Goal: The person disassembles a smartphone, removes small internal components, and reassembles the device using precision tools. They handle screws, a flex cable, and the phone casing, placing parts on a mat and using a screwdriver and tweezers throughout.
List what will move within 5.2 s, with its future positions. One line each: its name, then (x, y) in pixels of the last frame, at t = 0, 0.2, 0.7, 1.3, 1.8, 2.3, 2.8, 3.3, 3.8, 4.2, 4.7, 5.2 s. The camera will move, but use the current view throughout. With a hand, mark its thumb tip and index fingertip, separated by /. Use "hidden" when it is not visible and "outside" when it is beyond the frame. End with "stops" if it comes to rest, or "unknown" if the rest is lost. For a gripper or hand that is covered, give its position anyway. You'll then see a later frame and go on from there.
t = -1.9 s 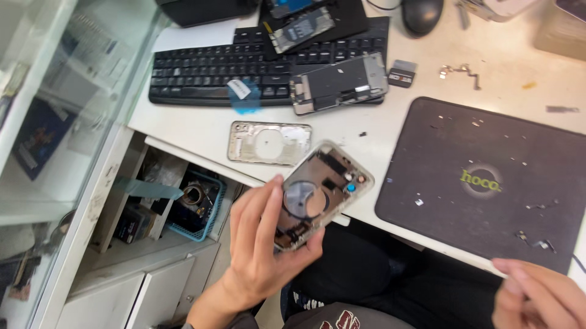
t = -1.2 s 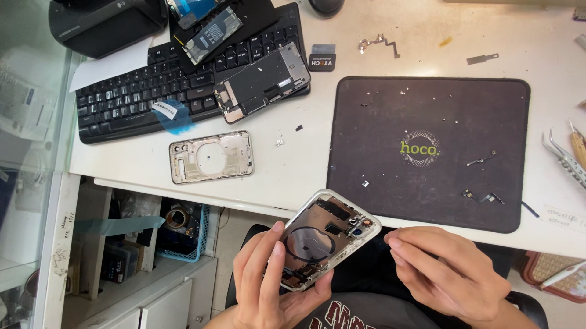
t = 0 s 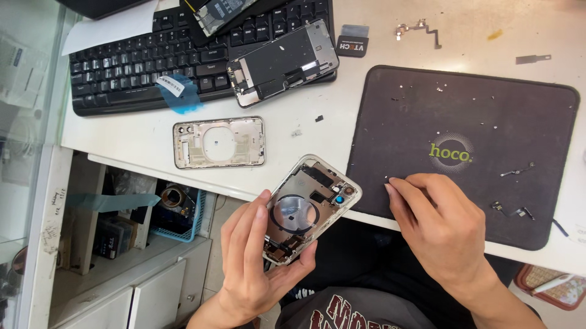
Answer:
white phone housing with charging coil: (307, 210) (308, 212) (321, 214) (329, 223) (327, 225) (259, 191) (96, 78) (112, 84) (402, 210) (421, 185) (433, 185) (425, 185)
small silver metal bracket: (386, 180) (411, 203) (436, 226) (431, 226) (429, 235) (415, 221) (385, 204) (354, 186) (320, 167) stops
left hand: (307, 236)/(258, 206) (308, 237)/(261, 207) (327, 243)/(284, 203) (329, 251)/(285, 217) (328, 251)/(284, 217) (267, 221)/(201, 191) (117, 107)/(34, 71) (142, 114)/(71, 79) (380, 249)/(387, 174) (403, 224)/(425, 155) (428, 247)/(466, 192) (453, 262)/(485, 225)
right hand: (391, 188)/(395, 181) (419, 203)/(417, 198) (451, 221)/(442, 224) (442, 224)/(434, 221) (443, 229)/(430, 230) (426, 216)/(414, 215) (303, 183)/(307, 177) (320, 187)/(312, 166) (544, 213)/(562, 200) (541, 211)/(559, 199) outside outside

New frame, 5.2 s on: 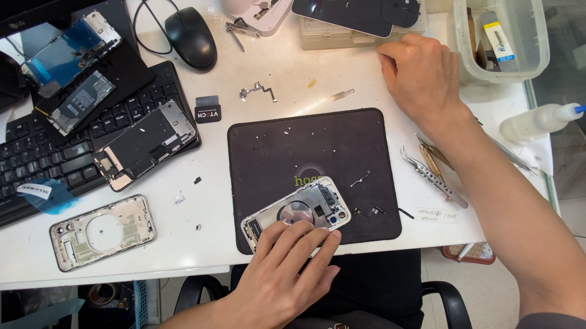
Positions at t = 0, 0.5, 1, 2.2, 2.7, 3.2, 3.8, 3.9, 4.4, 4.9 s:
tiny pale round phone component: hidden hidden hidden (375, 328) outside (378, 328) (378, 312) (377, 309) (383, 300) (386, 293)
left hand: (332, 273)/(335, 235) (330, 273)/(332, 236) (345, 266)/(336, 238) outside/(371, 324) outside outside/(371, 328) (378, 319)/(370, 309) (379, 317)/(371, 306) (379, 308)/(375, 300) (377, 295)/(382, 292)
right hand: (383, 56)/(383, 57) (379, 68)/(380, 66) (372, 206)/(365, 207) (383, 327)/(379, 311) outside/(384, 316) (386, 328)/(388, 314) outside/(420, 320) (409, 325)/(406, 305) (387, 294)/(389, 283) (393, 292)/(388, 282)

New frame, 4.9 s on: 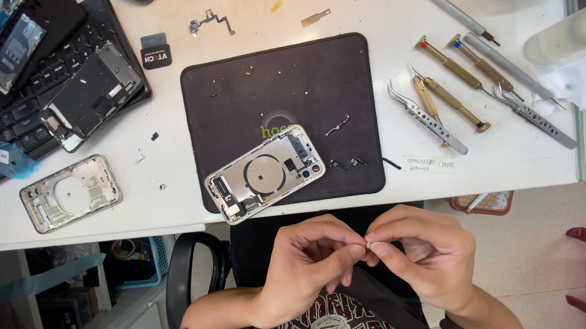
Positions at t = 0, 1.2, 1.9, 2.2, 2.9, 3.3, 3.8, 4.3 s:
black flex cable with connector: (348, 164) (348, 164) (352, 162) (356, 184) (368, 242) (372, 241) (382, 272) hidden
tiny pale round phone component: (368, 245) (425, 198) (409, 189) (406, 189) (392, 226) (390, 223) hidden hidden
left hand: (357, 247)/(364, 243) (335, 181)/(331, 158) (336, 162)/(335, 152) (343, 177)/(342, 166) (343, 236)/(342, 209) (349, 245)/(347, 228) (353, 276)/(354, 271) (355, 277)/(363, 268)
right hand: (377, 244)/(372, 234) (425, 194)/(433, 188) (408, 187)/(419, 173) (408, 189)/(414, 176) (394, 227)/(396, 212) (394, 218)/(391, 204) (385, 263)/(385, 246) (379, 272)/(373, 254)

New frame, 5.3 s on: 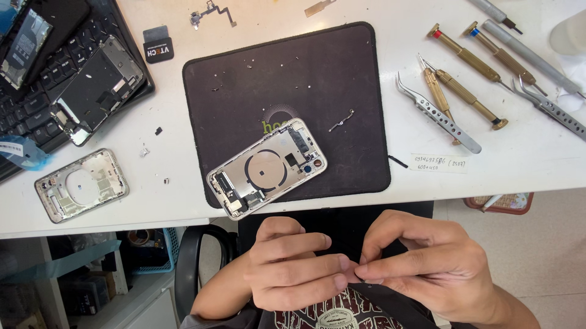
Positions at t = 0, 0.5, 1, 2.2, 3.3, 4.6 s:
black flex cable with connector: hidden (377, 278) (383, 278) (362, 280) (362, 278) (350, 227)
left hand: (347, 274)/(344, 277) (357, 266)/(351, 251) (359, 266)/(351, 249) (358, 261)/(352, 242) (356, 264)/(355, 241) (334, 223)/(336, 212)
right hand: (375, 282)/(364, 267) (379, 265)/(365, 251) (379, 257)/(363, 256) (373, 277)/(363, 258) (371, 278)/(360, 264) (358, 215)/(359, 203)

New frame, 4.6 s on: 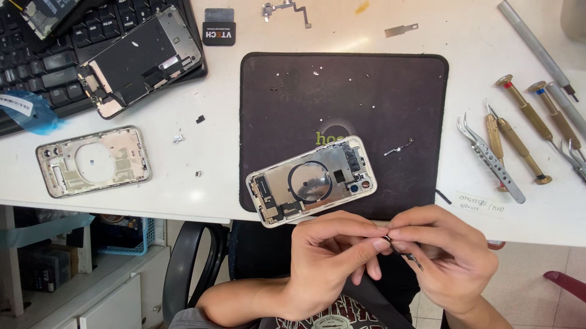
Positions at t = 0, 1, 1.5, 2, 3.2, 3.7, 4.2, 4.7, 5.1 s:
black flex cable with connector: (403, 251) (431, 181) (439, 166) stops
tiny pale round phone component: hidden (419, 197) (418, 224) (418, 254) (414, 293) (405, 289) (401, 270) (399, 266) (397, 266)
left hand: (377, 243)/(382, 231) (392, 220)/(393, 207) (328, 216)/(306, 152) (409, 265)/(404, 233) (410, 285)/(408, 282) (397, 288)/(397, 280) (389, 272)/(394, 267) (388, 261)/(390, 267) (389, 263)/(387, 265)
right hand: (394, 236)/(399, 224) (440, 184)/(446, 167) (417, 202)/(424, 192) (426, 249)/(419, 237) (412, 283)/(421, 276) (407, 280)/(414, 271) (408, 267)/(405, 259) stops

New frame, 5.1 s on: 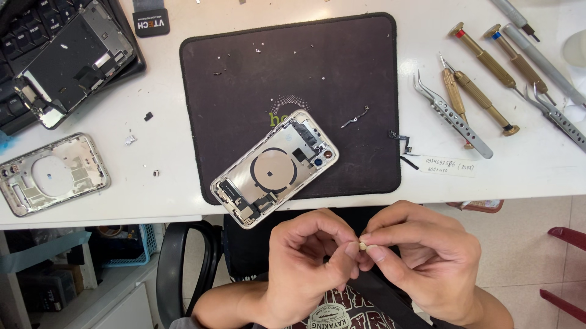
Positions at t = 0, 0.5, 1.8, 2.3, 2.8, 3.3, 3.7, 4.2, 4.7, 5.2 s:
tiny pale round phone component: (363, 246) (363, 248) (347, 154) (353, 152) (353, 149) hidden hidden hidden hidden hidden
left hand: (355, 245)/(353, 246) (354, 245)/(354, 248) (297, 195)/(294, 148) (282, 164)/(290, 148) (286, 159)/(293, 145) (283, 158)/(280, 148) (282, 153)/(282, 146) (283, 153)/(278, 150) stops
right hand: (374, 246)/(370, 237) (373, 249)/(369, 239) (355, 154)/(358, 145) (359, 151)/(363, 140) (358, 149)/(362, 138) (332, 156)/(328, 144) (327, 161)/(320, 144) (328, 166)/(318, 145) (333, 168)/(320, 149) (331, 175)/(319, 151)

